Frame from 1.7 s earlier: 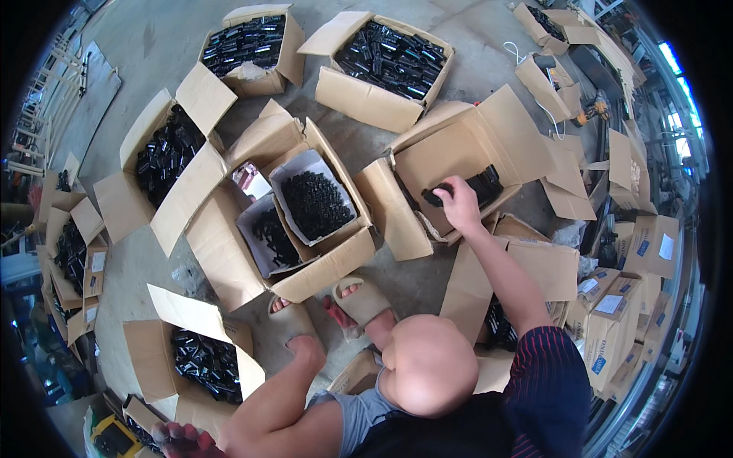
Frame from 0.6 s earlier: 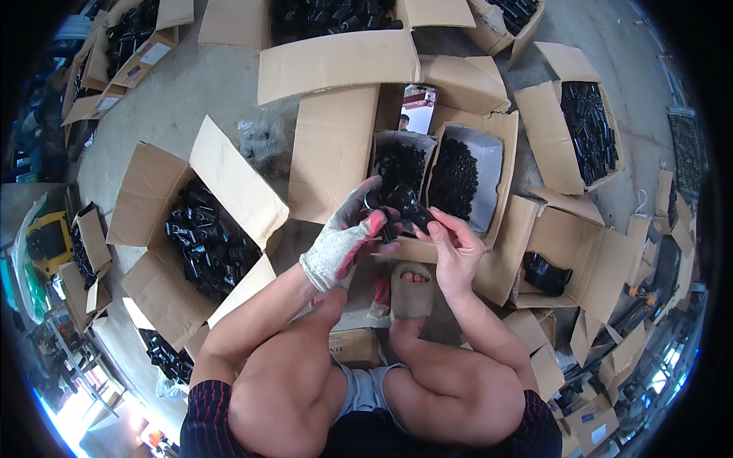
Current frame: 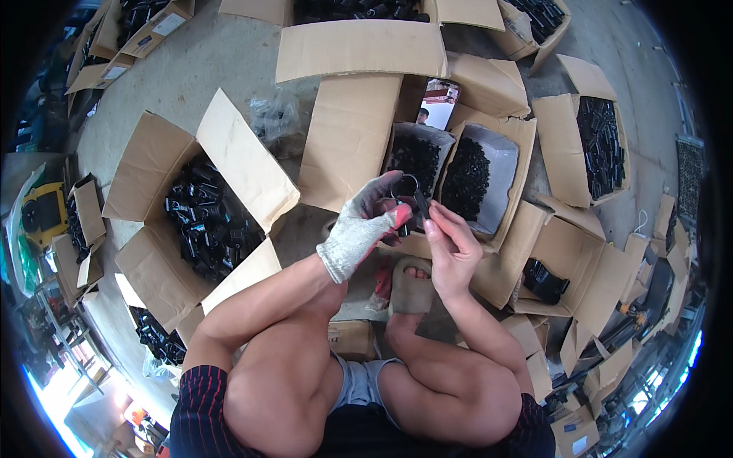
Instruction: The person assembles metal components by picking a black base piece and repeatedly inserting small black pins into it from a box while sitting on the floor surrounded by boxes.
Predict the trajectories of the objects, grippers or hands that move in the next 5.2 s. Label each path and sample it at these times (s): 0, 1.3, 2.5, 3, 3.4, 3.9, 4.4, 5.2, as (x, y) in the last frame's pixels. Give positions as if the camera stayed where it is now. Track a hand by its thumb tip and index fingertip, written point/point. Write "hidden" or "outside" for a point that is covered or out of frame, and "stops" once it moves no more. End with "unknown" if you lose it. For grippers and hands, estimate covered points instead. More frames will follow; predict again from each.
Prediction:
black metal pipe clamp: (409, 204) (406, 228) (357, 215) (357, 211) (377, 213) (384, 217) (400, 215) (400, 212)
left hand: (406, 208)/(396, 176) (411, 251)/(415, 205) (376, 231)/(366, 187) (375, 225)/(364, 184) (381, 233)/(375, 184) (397, 244)/(390, 190) (402, 242)/(406, 186) (397, 229)/(392, 214)
right hand: (428, 224)/(431, 209) (418, 237)/(423, 211) (418, 180)/(417, 180) (406, 178)/(403, 171) (404, 221)/(401, 215) (406, 223)/(409, 217) (408, 232)/(414, 220) (464, 179)/(468, 175)

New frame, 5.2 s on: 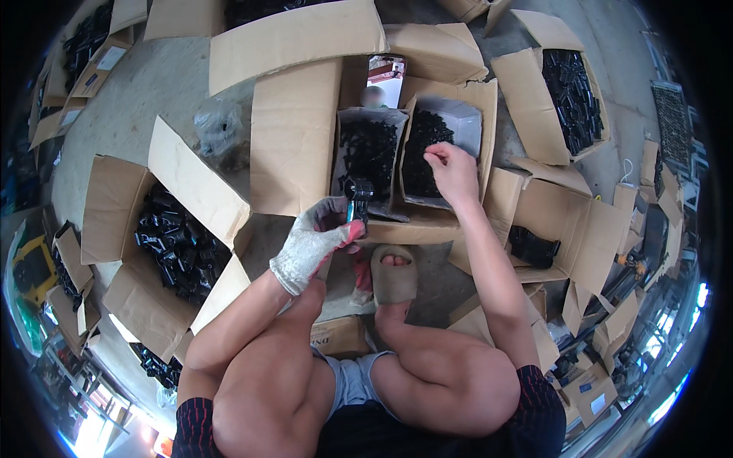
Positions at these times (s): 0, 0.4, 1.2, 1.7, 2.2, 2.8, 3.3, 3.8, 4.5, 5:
black metal pipe clamp: (359, 204) (356, 207) (354, 196) (358, 193) (353, 192) (355, 195) (343, 202) (352, 207) (169, 223) hidden
black metal pipe clamp: hidden hidden hidden hidden hidden hidden hidden hidden (514, 238) (495, 200)
left hand: (357, 223)/(352, 207) (354, 227)/(347, 210) (357, 221)/(338, 194) (364, 216)/(341, 190) (361, 216)/(335, 190) (360, 217)/(334, 191) (357, 219)/(334, 195) (359, 225)/(342, 200) (161, 233)/(176, 216) (365, 254)/(354, 182)
right hand: (427, 155)/(430, 150) (415, 150)/(418, 146) (364, 209)/(367, 201) (369, 204)/(375, 196) (365, 204)/(370, 202) (365, 209)/(372, 207) (364, 215)/(373, 212) (374, 220)/(380, 221) (507, 238)/(514, 231) (516, 206)/(517, 194)

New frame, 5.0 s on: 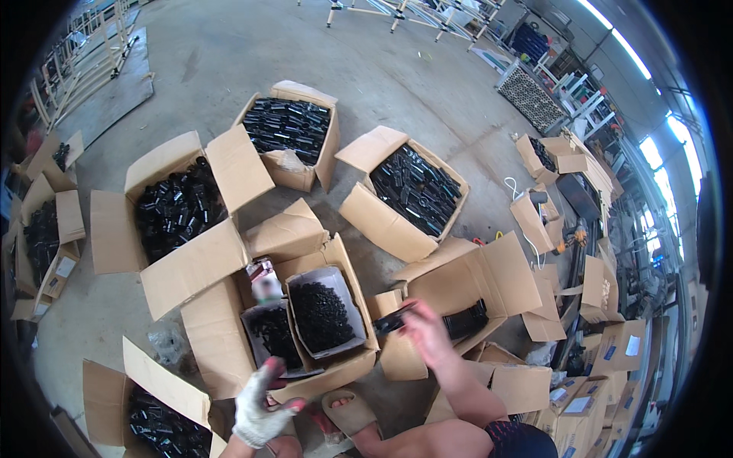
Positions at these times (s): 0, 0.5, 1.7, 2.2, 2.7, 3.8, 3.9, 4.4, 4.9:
black metal pipe clamp: (392, 322) (295, 367) (297, 373) (297, 372) (292, 375) (291, 375) (291, 375) (288, 377) (274, 380)
left hand: (304, 403)/(275, 360) (287, 373)/(274, 350) (292, 376)/(280, 355) (297, 379)/(283, 357) (294, 380)/(281, 357) (292, 380)/(276, 358) (292, 381)/(276, 358) (290, 380)/(274, 360) (270, 383)/(258, 364)
right hand: (411, 316)/(408, 306) (308, 373)/(308, 373) (318, 379)/(311, 369) (318, 378)/(309, 370) (316, 385)/(303, 375) (313, 381)/(304, 373) (313, 381)/(304, 372) (309, 385)/(298, 376) (284, 319)/(282, 315)

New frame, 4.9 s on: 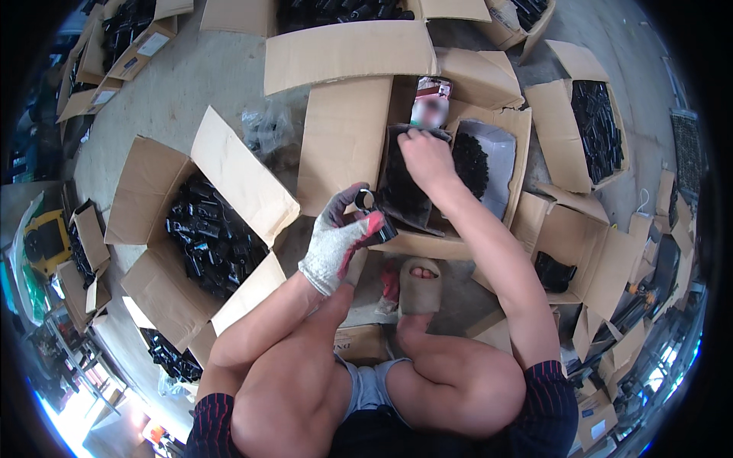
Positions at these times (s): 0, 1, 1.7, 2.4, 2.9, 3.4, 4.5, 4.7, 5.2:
black metal pipe clamp: (374, 215) (382, 214) (399, 221) (406, 203) (390, 205) (388, 211) (409, 200) stops
small black bolt: hidden (402, 213) (417, 230) hidden hidden hidden hidden hidden hidden
left hand: (372, 217)/(361, 187) (387, 236)/(368, 182) (399, 256)/(387, 202) (406, 222)/(403, 205) (388, 224)/(386, 211) (389, 225)/(385, 214) (410, 223)/(398, 211) stops
right hand: (409, 150)/(407, 145) (413, 219)/(414, 209) (419, 241)/(422, 226) (414, 229)/(409, 214) (472, 169)/(471, 163) (454, 187)/(453, 178) (426, 212)/(429, 205) stops

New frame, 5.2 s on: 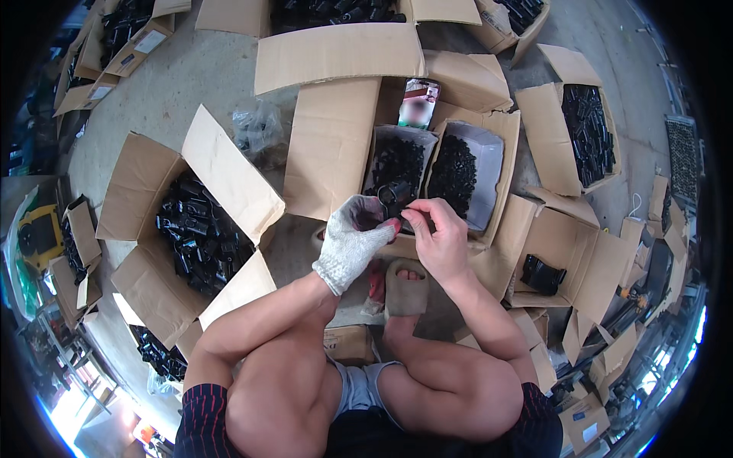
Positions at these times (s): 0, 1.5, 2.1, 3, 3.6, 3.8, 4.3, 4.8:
black metal pipe clamp: (394, 198) (391, 196) (394, 197) (385, 209) (167, 213) hidden hidden hidden
black metal pipe clamp: hidden hidden hidden hidden (525, 265) (529, 262) (540, 240) (402, 214)
left hand: (395, 224)/(383, 212) (392, 225)/(377, 211) (392, 226)/(379, 209) (388, 235)/(376, 218) (170, 213)/(183, 200) (178, 218)/(190, 207) (386, 245)/(379, 187) (416, 236)/(406, 188)
right hand: (406, 211)/(414, 210) (402, 212)/(410, 208) (400, 217)/(416, 214) (392, 231)/(410, 235) (527, 264)/(536, 264) (526, 263)/(535, 262) (552, 235)/(552, 227) (424, 218)/(422, 215)

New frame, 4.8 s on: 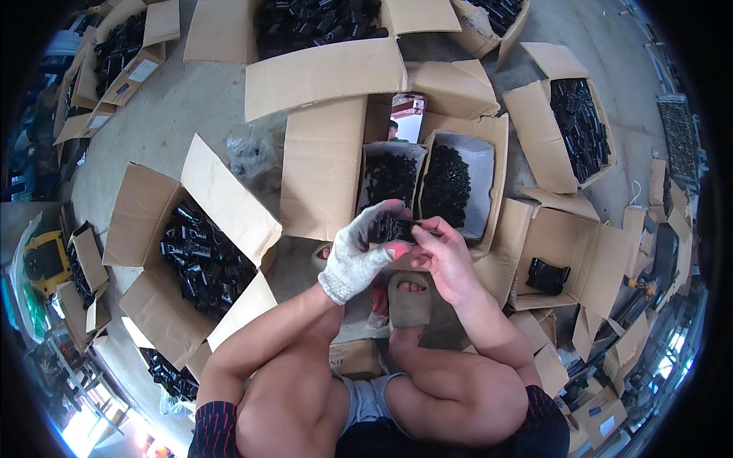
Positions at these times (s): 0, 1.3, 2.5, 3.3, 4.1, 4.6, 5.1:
black metal pipe clamp: (395, 229) (374, 220) (335, 226) (354, 224) (373, 223) (372, 221) (370, 230)
left hand: (409, 250)/(397, 203) (372, 231)/(364, 195) (329, 230)/(324, 201) (357, 243)/(340, 191) (378, 245)/(368, 198) (369, 237)/(369, 227) (369, 248)/(361, 236)
right hand: (417, 231)/(416, 227) (394, 246)/(388, 229) (386, 174)/(386, 171) (381, 224)/(378, 220) (377, 228)/(377, 220) (442, 191)/(444, 185) (435, 195)/(439, 193)

